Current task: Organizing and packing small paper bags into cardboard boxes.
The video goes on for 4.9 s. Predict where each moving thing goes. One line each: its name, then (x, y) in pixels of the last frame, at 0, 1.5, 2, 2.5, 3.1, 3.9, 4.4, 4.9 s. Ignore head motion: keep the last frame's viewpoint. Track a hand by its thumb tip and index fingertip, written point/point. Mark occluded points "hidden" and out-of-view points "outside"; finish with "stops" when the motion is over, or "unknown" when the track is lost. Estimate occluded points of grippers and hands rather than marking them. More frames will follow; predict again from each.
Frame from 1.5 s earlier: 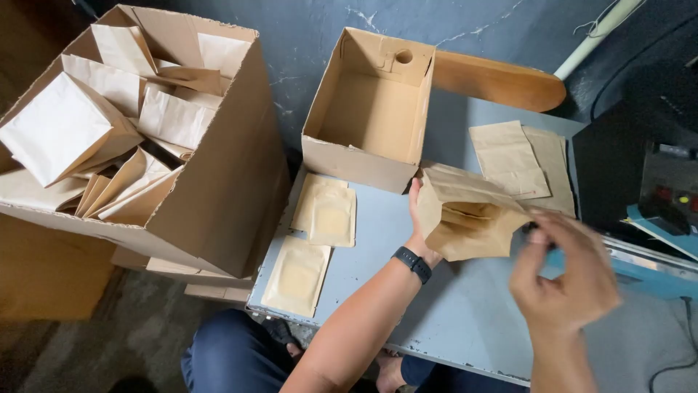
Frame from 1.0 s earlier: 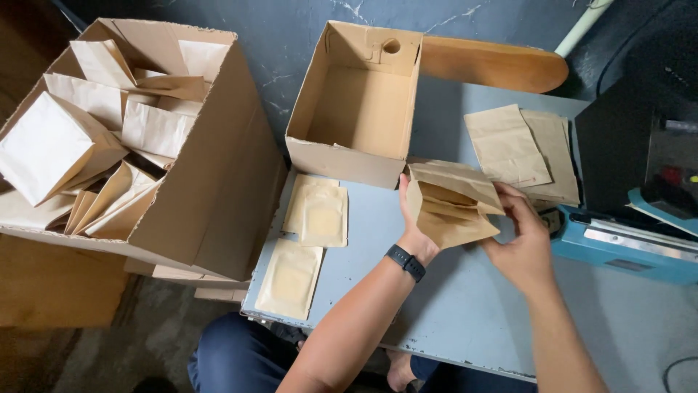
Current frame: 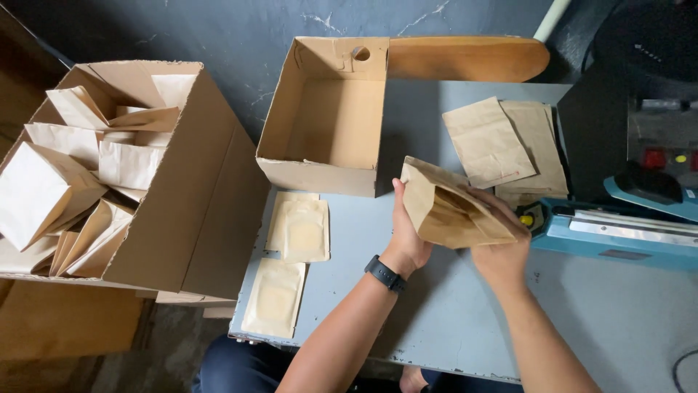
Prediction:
brown paper bag: (453, 205) (480, 201) (483, 200) (484, 197) (486, 202) (470, 207) (463, 210) (476, 187)
left hand: (389, 181)/(429, 179) (452, 201)/(420, 179) (450, 202)/(432, 182) (451, 205)/(443, 190) (448, 209)/(440, 203) (436, 189)/(444, 186) (451, 210)/(442, 184) (457, 208)/(450, 190)
right hand: (459, 215)/(467, 200) (480, 204)/(497, 181) (483, 201)/(495, 180) (498, 197)/(497, 179) (492, 199)/(499, 179) (496, 200)/(517, 182) (470, 207)/(483, 194) (480, 208)/(495, 196)

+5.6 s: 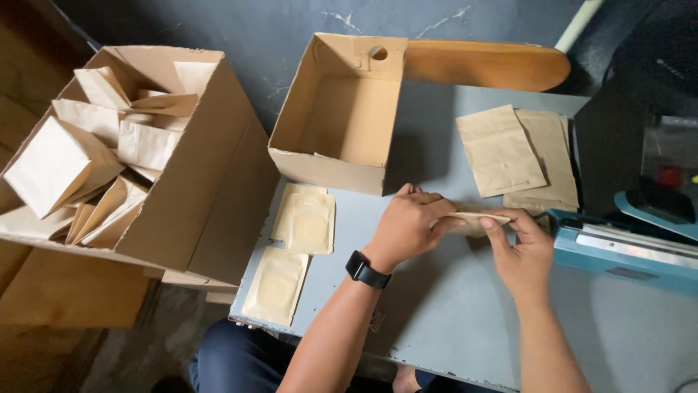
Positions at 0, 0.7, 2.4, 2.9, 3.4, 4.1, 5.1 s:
brown paper bag: (469, 221) (417, 150) (314, 128) stops
brown paper bag: (501, 151) (501, 151) (501, 151) (501, 151) (501, 151) (509, 149) (494, 183)
left hand: (461, 221)/(453, 214) (391, 144)/(370, 169) unknown
right hand: (482, 220)/(484, 219) (496, 215)/(515, 191) (476, 210)/(484, 206) (469, 209)/(474, 206) (470, 215)/(474, 209) (501, 191)/(499, 176) (536, 186)/(582, 166)

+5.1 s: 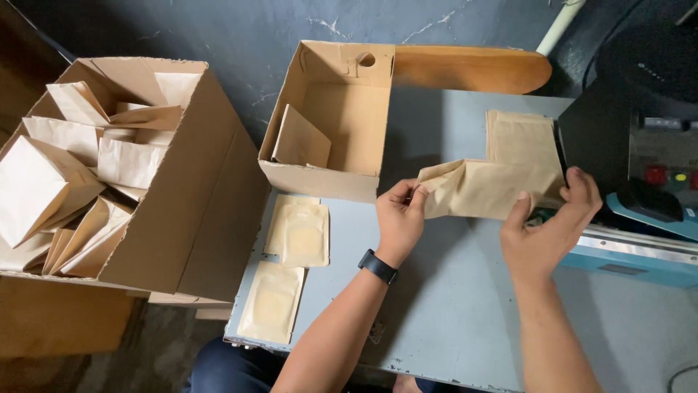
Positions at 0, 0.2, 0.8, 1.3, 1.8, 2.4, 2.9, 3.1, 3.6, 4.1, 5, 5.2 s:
brown paper bag: (485, 189) (459, 178) (471, 178) (460, 179) (459, 174) (476, 185) (508, 213) (508, 220) (493, 221) (492, 209) (456, 206) (455, 208)
left hand: (424, 189)/(428, 188) (433, 189)/(422, 199) (465, 217)/(451, 218) (437, 200)/(434, 207) (451, 207)/(445, 213) (479, 226)/(468, 230) (513, 271)/(501, 266) (513, 291)/(488, 216) (414, 177)/(428, 170) (414, 180)/(424, 173) (393, 175)/(418, 174) (392, 177)/(416, 176)
right hand: (527, 191)/(572, 171) (463, 205)/(480, 190) (483, 202)/(492, 188) (498, 207)/(515, 183) (468, 215)/(462, 217) (469, 211)/(473, 193) (476, 216)/(479, 202) (483, 240)/(486, 227) (505, 262)/(507, 248) (518, 272)/(521, 259) (489, 262)/(491, 244) (537, 286)/(518, 283)

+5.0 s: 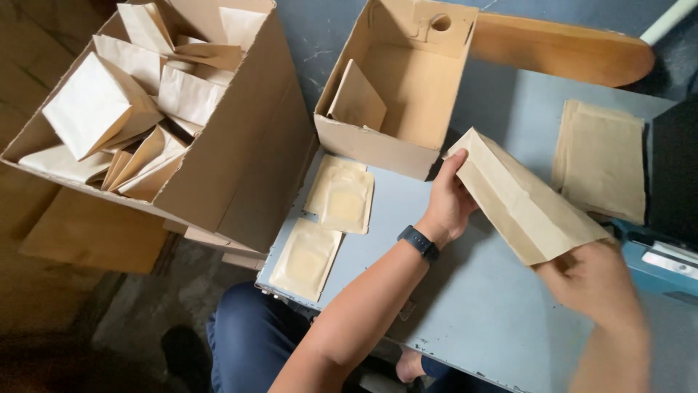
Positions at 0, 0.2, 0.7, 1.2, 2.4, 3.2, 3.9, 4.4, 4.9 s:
brown paper bag: (521, 199) (521, 201) (529, 204) (528, 195) (514, 194) (530, 222) (526, 212) stops
flat cream sachet: (348, 201) (348, 201) (342, 202) (359, 216) (531, 255) hidden hidden hidden hidden
flat cream sachet: (305, 259) (305, 259) (305, 259) (305, 259) (305, 259) (305, 259) (305, 259) (296, 279) (295, 274)
left hand: (457, 154)/(481, 158) (455, 156)/(479, 160) (459, 150)/(485, 163) (458, 150)/(489, 156) (449, 163)/(484, 155) (463, 167)/(510, 173) (457, 163)/(497, 161) (461, 163)/(499, 167) (454, 159)/(499, 160)
right hand: (542, 264)/(549, 246) (609, 302)/(587, 295) (340, 218)/(341, 187) (347, 215)/(355, 180) (552, 292)/(554, 294) (521, 260)/(526, 266) (324, 298)/(325, 279) (299, 290)/(322, 236) (306, 278)/(325, 261)

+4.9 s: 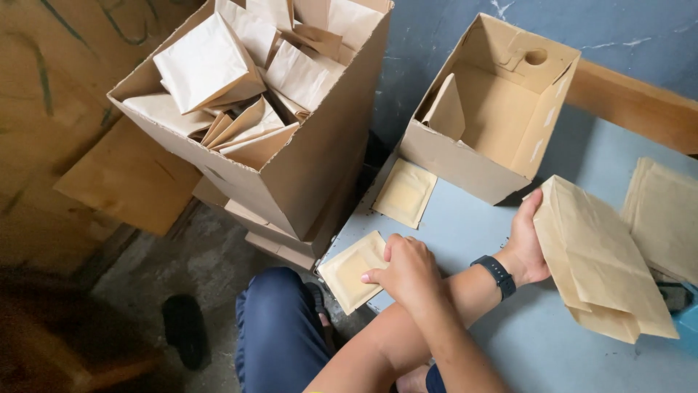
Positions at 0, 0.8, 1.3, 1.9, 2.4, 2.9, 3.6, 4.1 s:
brown paper bag: (600, 260) (589, 261) (579, 255) (580, 253) (594, 254) (633, 291) (609, 270) (604, 275)
flat cream sachet: (357, 271) (525, 332) (654, 331) hidden hidden hidden hidden hidden
left hand: (537, 192)/(579, 202) (535, 205)/(577, 211) (528, 205)/(567, 211) (526, 198)/(565, 208) (536, 196)/(579, 209) (569, 198)/(603, 224) (554, 202)/(598, 217) (555, 196)/(579, 210)
right hand: (368, 277)/(392, 264) (575, 364)/(573, 348) (694, 379)/outside (669, 302)/(667, 292) (637, 302)/(642, 297) (597, 307)/(605, 303) (596, 360)/(606, 344) (396, 243)/(401, 203)

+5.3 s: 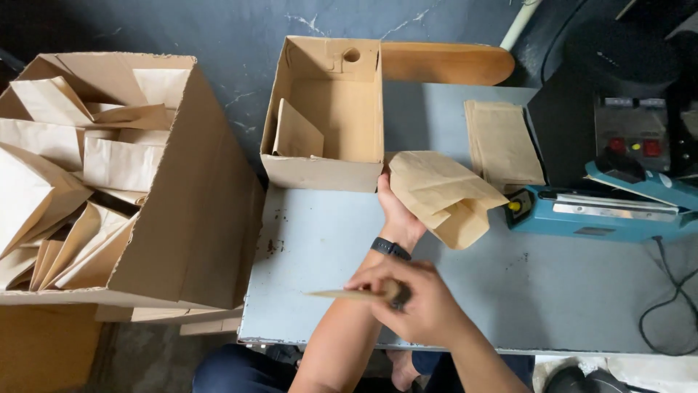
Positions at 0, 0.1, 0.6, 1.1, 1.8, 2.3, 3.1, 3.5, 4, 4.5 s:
brown paper bag: (444, 196) (444, 194) (435, 194) (441, 196) (456, 209) (452, 203) (439, 197) (481, 184) (475, 174) (477, 173)
flat cream sachet: (354, 294) (414, 309) (469, 241) hidden hidden hidden hidden hidden hidden hidden
left hand: (383, 168)/(417, 156) (386, 170)/(421, 156) (382, 176)/(412, 162) (381, 172)/(414, 164) (397, 165)/(430, 169) (394, 171)/(430, 163) (384, 173)/(429, 171) (413, 158)/(434, 167) (467, 188)/(438, 151) (451, 169)/(452, 162)
right hand: (370, 302)/(355, 288) (413, 320)/(442, 314) (489, 262)/(498, 260) (480, 215)/(469, 221) (460, 237)/(467, 244) (564, 247)/(580, 228) (449, 212)/(462, 198) (489, 199)/(497, 181) (477, 190)/(488, 184) (493, 189)/(505, 191)

